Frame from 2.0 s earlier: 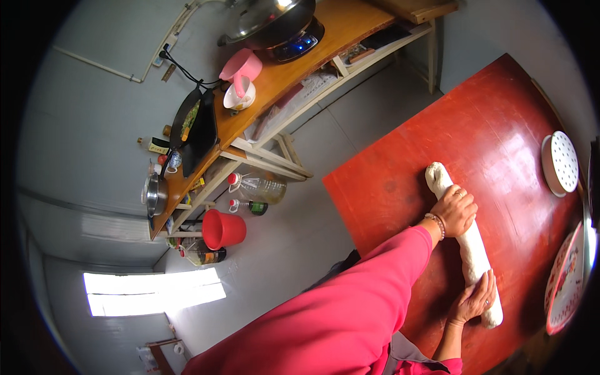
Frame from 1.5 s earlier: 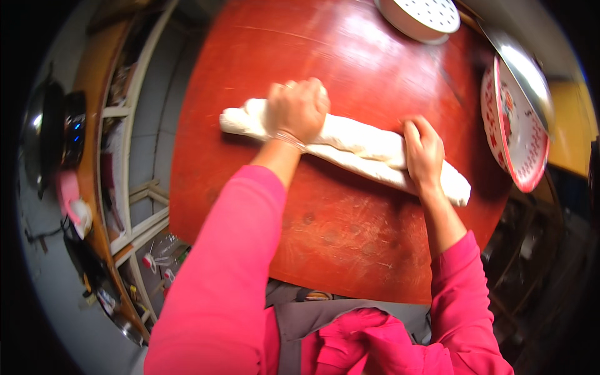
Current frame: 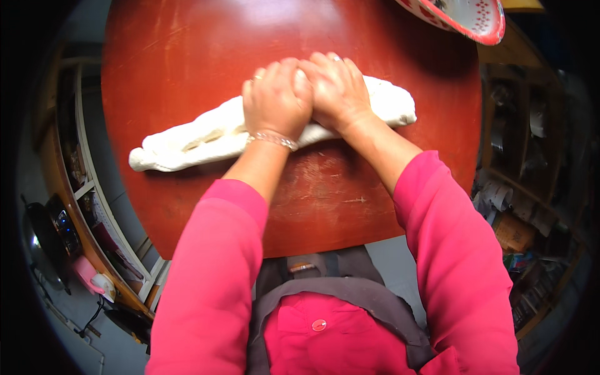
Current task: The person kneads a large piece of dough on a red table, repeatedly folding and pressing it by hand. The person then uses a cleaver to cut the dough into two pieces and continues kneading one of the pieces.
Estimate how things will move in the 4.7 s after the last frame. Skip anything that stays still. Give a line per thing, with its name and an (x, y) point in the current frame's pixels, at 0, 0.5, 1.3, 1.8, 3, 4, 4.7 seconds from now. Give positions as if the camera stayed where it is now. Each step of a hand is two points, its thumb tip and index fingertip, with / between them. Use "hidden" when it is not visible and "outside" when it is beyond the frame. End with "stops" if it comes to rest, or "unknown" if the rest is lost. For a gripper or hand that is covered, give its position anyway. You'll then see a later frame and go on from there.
large piece of white dough: (274, 125) (281, 144) (281, 103) (288, 144) (272, 118) (278, 83) (274, 123)
left hand: (301, 76)/(294, 68) (331, 115)/(320, 113) (281, 40)/(271, 41) (281, 120)/(278, 118) (261, 79)/(255, 84) (265, 25)/(260, 36) (245, 95)/(241, 94)
right hand: (301, 81)/(299, 73) (335, 132)/(335, 128) (290, 57)/(292, 57) (320, 158)/(322, 137) (309, 127)/(316, 109) (310, 34)/(316, 28) (328, 133)/(331, 113)

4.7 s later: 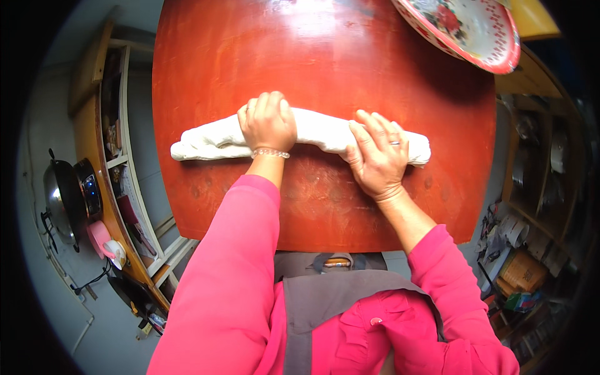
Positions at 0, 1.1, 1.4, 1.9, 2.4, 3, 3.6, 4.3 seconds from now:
large piece of white dough: (305, 129) (301, 145) (287, 113) (305, 76) (290, 137) (283, 92) (287, 136) (275, 89)
left hand: (283, 102)/(280, 101) (254, 122)/(255, 116) (251, 80)/(251, 82) (245, 46)/(242, 51) (236, 119)/(238, 114) (224, 68)/(227, 68) (218, 123)/(221, 122) (210, 70)/(213, 73)
right hand: (349, 144)/(354, 127) (342, 167)/(344, 147) (347, 117)/(348, 103) (344, 41)/(352, 49) (336, 159)/(334, 139) (340, 44)/(347, 44) (334, 147)/(334, 126) (352, 57)/(360, 63)

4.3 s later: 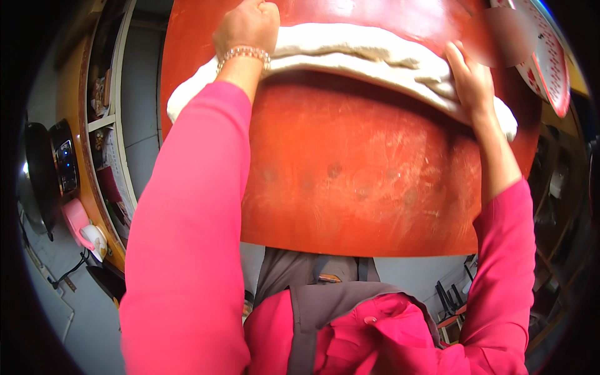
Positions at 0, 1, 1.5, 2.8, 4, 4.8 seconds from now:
large piece of white dough: (347, 53) (359, 103) (381, 122) (379, 146) (369, 119) (377, 131)
left hand: (262, 7)/(261, 14) (208, 157)/(195, 111) (381, 166)/(384, 148) (382, 124)/(389, 107) (387, 64)/(365, 64) (432, 97)/(421, 103)
right hand: (445, 50)/(444, 57) (484, 162)/(499, 155) (470, 148)/(484, 139) (397, 130)/(403, 112) (395, 88)/(390, 80) (446, 100)/(437, 99)

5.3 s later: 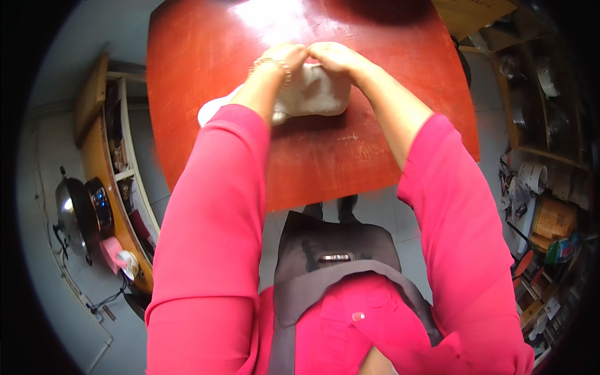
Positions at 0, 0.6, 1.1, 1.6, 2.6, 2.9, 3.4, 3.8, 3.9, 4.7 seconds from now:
large piece of white dough: (286, 97) (271, 98) (270, 87) (272, 113) (275, 79) (279, 99) (272, 91) (272, 84) (274, 80) (278, 100)
left hand: (310, 50)/(305, 58) (323, 82)/(318, 81) (313, 48)/(309, 52) (298, 90)/(293, 85) (291, 28)/(288, 35) (282, 73)/(279, 76) (282, 66)/(279, 64) (274, 34)/(272, 43) (271, 31)/(270, 39) (271, 90)/(266, 87)
right hand: (302, 53)/(300, 56) (302, 92)/(301, 71) (296, 34)/(298, 32) (293, 95)/(297, 76) (291, 30)/(295, 26) (311, 83)/(309, 75) (298, 67)/(295, 58) (291, 26)/(298, 26) (292, 21)/(298, 22) (311, 92)/(306, 83)

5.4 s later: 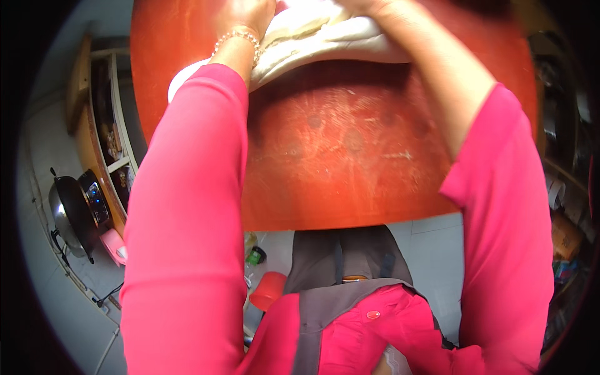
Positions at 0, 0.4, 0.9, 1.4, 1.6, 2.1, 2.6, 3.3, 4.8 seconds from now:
large piece of white dough: (291, 42) (308, 112) (274, 78) (287, 44) (286, 67) (280, 91) (261, 68) (270, 95) (267, 81)
left hand: (272, 1)/(267, 6) (246, 92)/(242, 89) (240, 41)/(239, 47) (236, 7)/(233, 16) (230, 24)/(231, 32) (213, 77)/(214, 78) (201, 32)/(206, 42) (194, 93)/(200, 88) (218, 75)/(217, 69)
right hand: outside (353, 119)/(356, 97) (344, 38)/(339, 22) outside (332, 46)/(339, 34) (346, 91)/(341, 70) outside (335, 96)/(337, 68) (328, 75)/(331, 50)

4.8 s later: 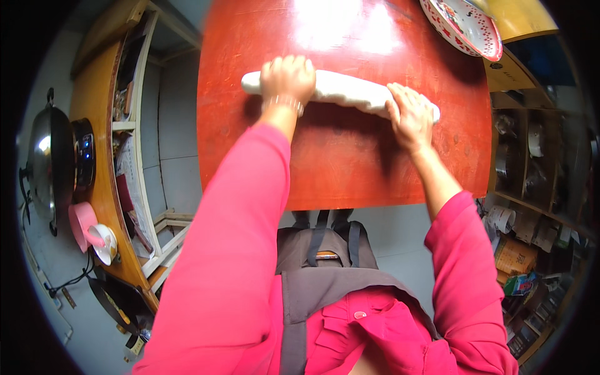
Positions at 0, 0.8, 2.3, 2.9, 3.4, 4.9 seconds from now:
large piece of white dough: (342, 91) (339, 66) (347, 93) (346, 112) (354, 101) (361, 93)
left hand: (303, 71)/(300, 67) (304, 19)/(298, 28) (345, 50)/(335, 55) (382, 97)/(374, 90) (386, 75)/(381, 70) (370, 69)/(365, 71)
right hand: (387, 100)/(391, 86) (380, 42)/(383, 49) (353, 49)/(355, 55) (376, 109)/(378, 108) (373, 84)/(376, 84) (391, 62)/(392, 63)

